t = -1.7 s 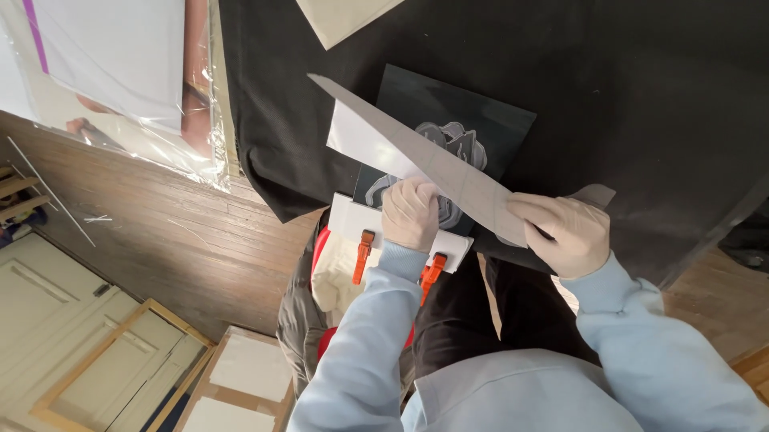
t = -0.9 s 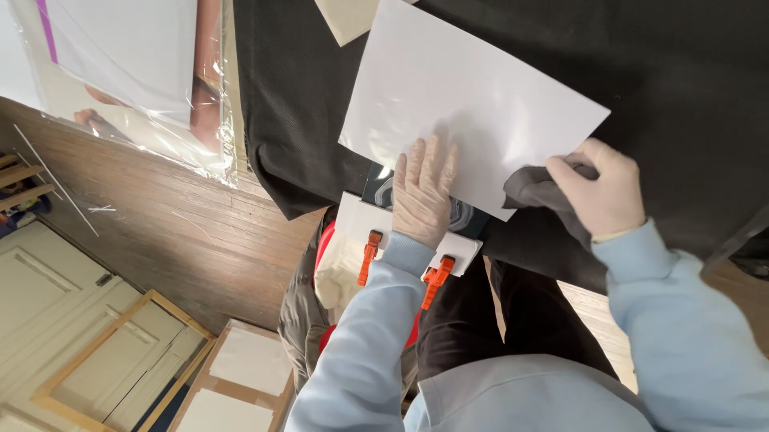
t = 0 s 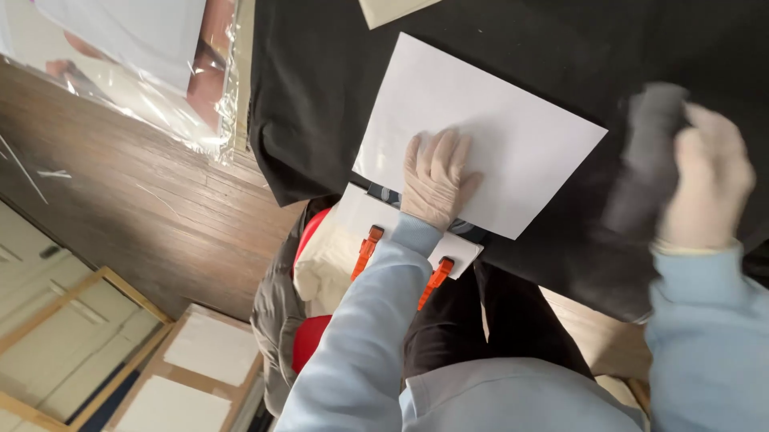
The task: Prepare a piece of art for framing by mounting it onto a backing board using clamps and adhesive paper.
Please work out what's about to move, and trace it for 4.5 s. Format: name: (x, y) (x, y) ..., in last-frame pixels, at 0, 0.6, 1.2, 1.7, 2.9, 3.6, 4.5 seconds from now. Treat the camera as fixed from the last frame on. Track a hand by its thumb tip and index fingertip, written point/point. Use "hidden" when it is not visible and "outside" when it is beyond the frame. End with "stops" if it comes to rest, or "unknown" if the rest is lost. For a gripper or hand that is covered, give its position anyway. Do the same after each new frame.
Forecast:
grey wiping cloth: (649, 156) (436, 86) (422, 83) (447, 92) (740, 120) outside outside
left hand: (479, 179)/(469, 135) (478, 181)/(453, 129) (477, 185)/(451, 134) (476, 179)/(451, 129) (469, 169)/(446, 121) (447, 168)/(452, 118) (445, 186)/(451, 152)
right hand: (646, 146)/(648, 121) (450, 103)/(437, 86) (439, 102)/(419, 81) (457, 115)/(436, 94) (691, 144)/(703, 119) (546, 192)/(565, 171) (567, 128)/(575, 105)

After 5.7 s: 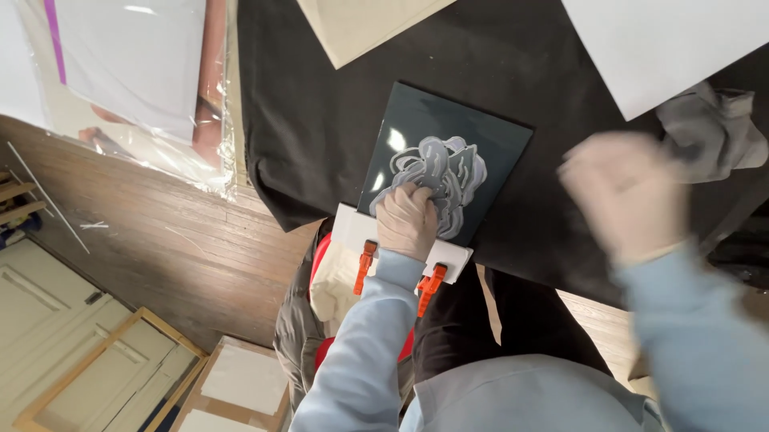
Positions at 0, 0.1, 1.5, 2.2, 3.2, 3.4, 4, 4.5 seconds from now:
left hand: (428, 201)/(428, 188) (431, 202)/(430, 190) (476, 185)/(498, 151) (473, 178)/(498, 147) (398, 134)/(375, 97) (399, 120)/(380, 99) (398, 105)/(385, 83) (405, 101)/(387, 81)
right hand: (584, 166)/(586, 154) (515, 215)/(521, 193) (517, 169)/(530, 177) (523, 143)/(536, 140) stops

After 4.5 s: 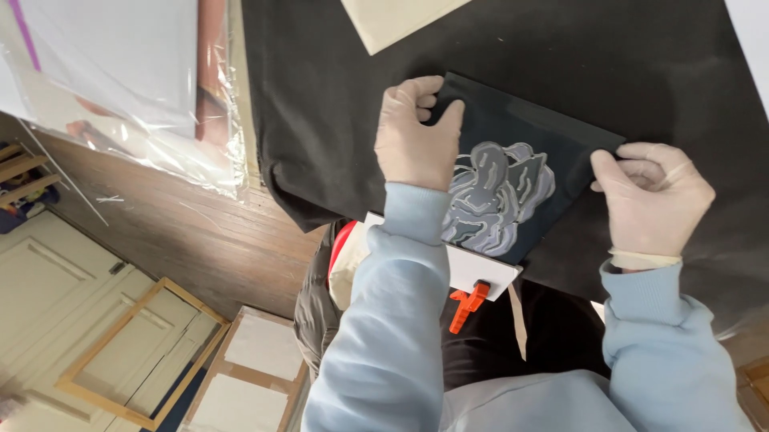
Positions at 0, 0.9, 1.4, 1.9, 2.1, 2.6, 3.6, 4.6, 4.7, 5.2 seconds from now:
dark art print with grey figure: (505, 178) (505, 174) (504, 176) (506, 178) (506, 177) (507, 175) (519, 189) (514, 200) (514, 207) (477, 246)
orange spring clamp: (429, 271) (429, 271) (429, 271) hidden hidden hidden hidden (440, 287) (444, 294) (443, 284)
orange spring clamp: (469, 306) (469, 306) (469, 306) (469, 306) (469, 306) (469, 306) (474, 310) (487, 313) (492, 310) (494, 301)
white board strip: (457, 264) (457, 264) (457, 264) (457, 264) (457, 264) (457, 264) (470, 270) (485, 280) (485, 279) (474, 277)
left hand: (461, 107)/(439, 82) (510, 185)/(521, 152) (509, 193)/(523, 152) (512, 180)/(518, 130) (517, 166)/(509, 108) (499, 148)/(489, 98) (490, 141)/(512, 91) (446, 178)/(420, 148) (441, 184)/(420, 156) (405, 230)/(389, 212)
right hand: (600, 159)/(616, 154) (572, 180)/(613, 154) (571, 182)/(608, 151) (575, 184)/(604, 148) (573, 187)/(599, 151) (574, 184)/(601, 151) (570, 186)/(601, 134) (583, 206)/(627, 173) (583, 212)/(622, 180) (556, 270)/(587, 255)

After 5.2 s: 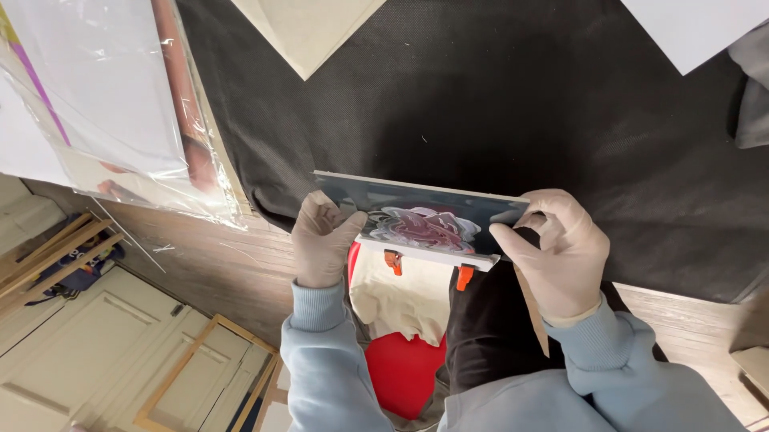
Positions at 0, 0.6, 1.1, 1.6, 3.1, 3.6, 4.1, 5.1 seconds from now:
dark art print with grey figure: (421, 218) (446, 198) (442, 214) (462, 253) stops
orange spring clamp: (393, 260) (393, 288) (395, 312) (417, 293) (445, 287) (436, 316) (454, 304) (687, 251)
orange spring clamp: (465, 276) (470, 299) (471, 321) (491, 315) (527, 294) (533, 294) (534, 313) (711, 265)
white board strip: (425, 251) (432, 272) (425, 296) (474, 312) stops
left hand: (363, 217)/(343, 201) (369, 204)/(352, 178) (381, 278)/(381, 259) (405, 276)/(408, 264) (461, 284)/(456, 285) (463, 310)/(461, 306) (474, 295)/(461, 271) (601, 319)/(582, 280)
right hand: (498, 230)/(519, 207) (524, 177)/(544, 137) (524, 180)/(568, 137) (515, 338)/(523, 303) (509, 308)/(509, 307) (515, 307)/(516, 310) (530, 328)/(532, 324) (676, 288)/(717, 272)

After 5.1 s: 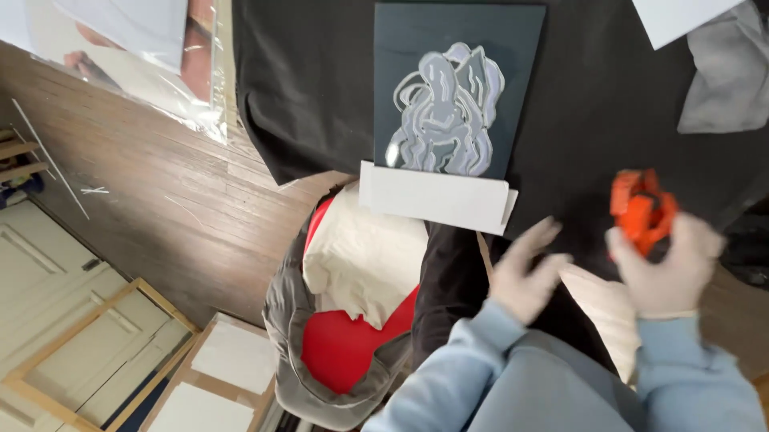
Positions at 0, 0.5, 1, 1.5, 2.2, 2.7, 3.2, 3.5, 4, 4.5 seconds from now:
dark art print with grey figure: (451, 106) (451, 106) (451, 106) (451, 106) (451, 106) (451, 106) (440, 132) (435, 135) (423, 128) (422, 42)
orange spring clamp: (633, 198) (694, 153) stops
orange spring clamp: (649, 220) (703, 189) (696, 188) stops
white board strip: (437, 196) (437, 196) (430, 201) (537, 184) (617, 180) (618, 158) stops
white board strip: (509, 209) (517, 209) (368, 187) (413, 237) (566, 178) (573, 175) stops
left hand: (549, 257)/(538, 224) (426, 223)/(424, 209) (428, 220)/(427, 216) (413, 260)/(407, 260) (554, 207)/(544, 180) (391, 226)/(352, 209) (373, 201)/(354, 186) (343, 200)/(341, 188) (424, 185)/(402, 143) (398, 101)/(405, 59)
right hand: (617, 240)/(654, 222) (661, 226)/(749, 208) (482, 233)/(483, 188) (548, 250)/(584, 221) (560, 237)/(628, 190) (518, 242)/(532, 206) (472, 237)/(485, 208) (487, 231)/(489, 212) (509, 200)/(492, 182) (529, 79)/(542, 55)

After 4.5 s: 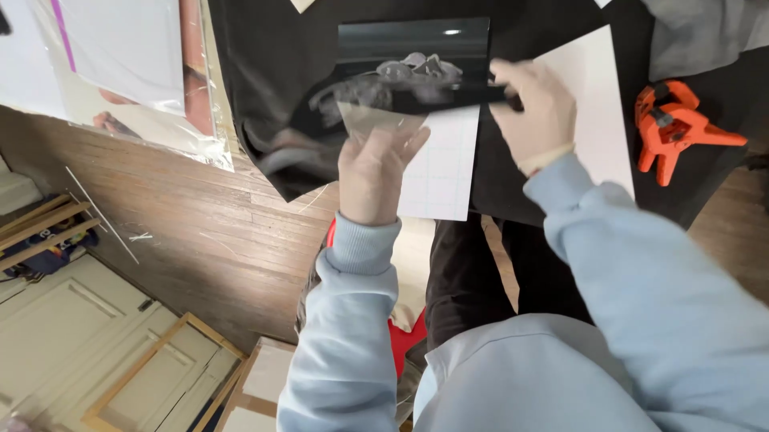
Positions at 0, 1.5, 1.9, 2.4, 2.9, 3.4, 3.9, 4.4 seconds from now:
dark art print with grey figure: (390, 84) (406, 22) (311, 39) (311, 57) (317, 66) (321, 65) (316, 70) hidden
left hand: (381, 130)/(384, 96) (459, 66)/outside (433, 54)/(404, 15) (427, 65)/(410, 55) (415, 76)/(412, 73) (453, 84)/(448, 82) (446, 82)/(440, 80) (445, 85)/(442, 75)
right hand: (490, 94)/(496, 73) (480, 77)/(485, 65) (472, 79)/(473, 72) unknown

